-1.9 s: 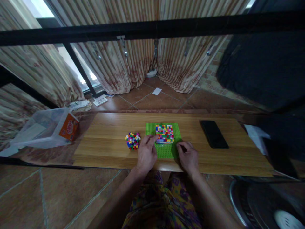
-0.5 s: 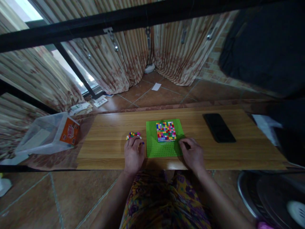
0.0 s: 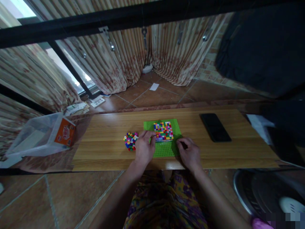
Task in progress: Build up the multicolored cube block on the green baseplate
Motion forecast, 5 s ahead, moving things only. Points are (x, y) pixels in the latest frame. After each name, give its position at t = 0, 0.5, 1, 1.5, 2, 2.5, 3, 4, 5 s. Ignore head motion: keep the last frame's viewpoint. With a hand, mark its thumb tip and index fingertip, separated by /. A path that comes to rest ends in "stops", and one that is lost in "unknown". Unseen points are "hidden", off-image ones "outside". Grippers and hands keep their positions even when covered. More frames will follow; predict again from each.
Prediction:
small green brick: hidden hidden hidden hidden hidden hidden hidden (132, 144) (152, 135)
left hand: (154, 137)/(157, 137) (156, 137)/(158, 134) (154, 140)/(157, 135) (155, 141)/(159, 134) (155, 141)/(159, 135) (155, 141)/(158, 135) (155, 142)/(159, 135) (134, 148)/(137, 145) (152, 135)/(154, 136)

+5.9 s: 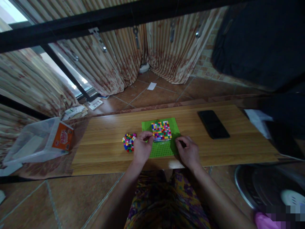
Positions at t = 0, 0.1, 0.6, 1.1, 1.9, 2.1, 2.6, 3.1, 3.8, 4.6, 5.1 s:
small dark blue brick: hidden hidden hidden hidden hidden hidden (127, 137) (131, 139) (152, 137) (154, 136) hidden
left hand: (153, 137)/(154, 136) (153, 137)/(153, 136) (153, 133)/(154, 136) (153, 134)/(153, 136) (122, 141)/(125, 138) (125, 140)/(129, 137) (127, 139)/(131, 138) (132, 140)/(134, 139) (152, 139)/(154, 138) (153, 138)/(156, 141) (154, 141)/(156, 141)

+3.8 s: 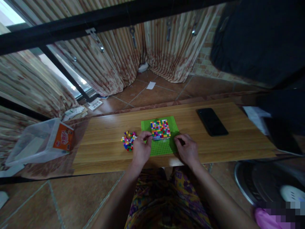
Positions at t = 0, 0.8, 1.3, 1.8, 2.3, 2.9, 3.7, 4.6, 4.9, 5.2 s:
long blue brick: hidden hidden hidden hidden (125, 146) (126, 146) (131, 143) (151, 139) (149, 139) (158, 133)
left hand: (151, 137)/(153, 136) (153, 137)/(156, 139) (153, 139)/(155, 140) (137, 149)/(139, 145) (126, 148)/(125, 145) (126, 147)/(125, 147) (132, 143)/(131, 142) (149, 141)/(151, 138) (148, 140)/(151, 138) (158, 136)/(161, 134)

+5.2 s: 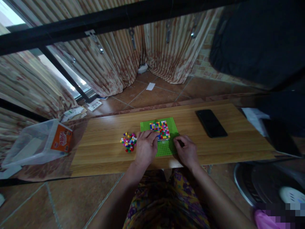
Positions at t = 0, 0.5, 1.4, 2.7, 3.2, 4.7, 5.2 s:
small dark red brick: hidden hidden hidden hidden (137, 146) (162, 137) (163, 136)
left hand: (157, 138)/(160, 135) (157, 137)/(160, 137) (156, 143)/(159, 137) (117, 152)/(116, 145) (118, 128)/(120, 124) (119, 123)/(119, 122) (119, 123)/(119, 122)
right hand: (176, 140)/(173, 141) (175, 140)/(173, 142) (175, 140)/(174, 142) (173, 144)/(172, 144) (139, 148)/(137, 147) (162, 137)/(163, 138) (164, 137)/(163, 138)

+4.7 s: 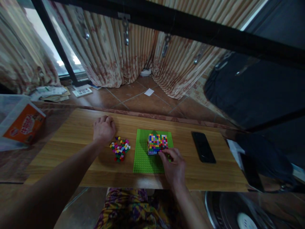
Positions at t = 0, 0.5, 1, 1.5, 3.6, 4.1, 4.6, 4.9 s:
right hand: (161, 152)/(160, 153) (163, 152)/(160, 154) (165, 154)/(162, 151) (163, 156)/(158, 151) (188, 145)/(201, 142) (198, 152)/(200, 147) (198, 148)/(204, 147) (192, 156)/(208, 152)

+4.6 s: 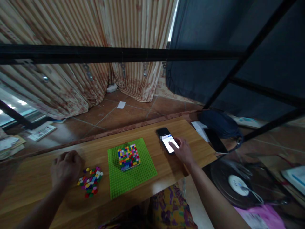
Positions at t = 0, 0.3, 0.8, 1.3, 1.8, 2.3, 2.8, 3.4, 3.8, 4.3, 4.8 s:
small red brick: hidden hidden hidden hidden (94, 194) (94, 194) (94, 197) (99, 197) (129, 178) (133, 164) (131, 162)
right hand: (170, 143)/(175, 139) (168, 152)/(178, 142) (172, 147)/(184, 138) (176, 152)/(183, 147) (112, 218)/(113, 226) (106, 205)/(102, 211) (99, 197)/(99, 196) (102, 198)/(98, 200) (133, 181)/(130, 179) (137, 164)/(135, 163) (135, 164)/(133, 162)

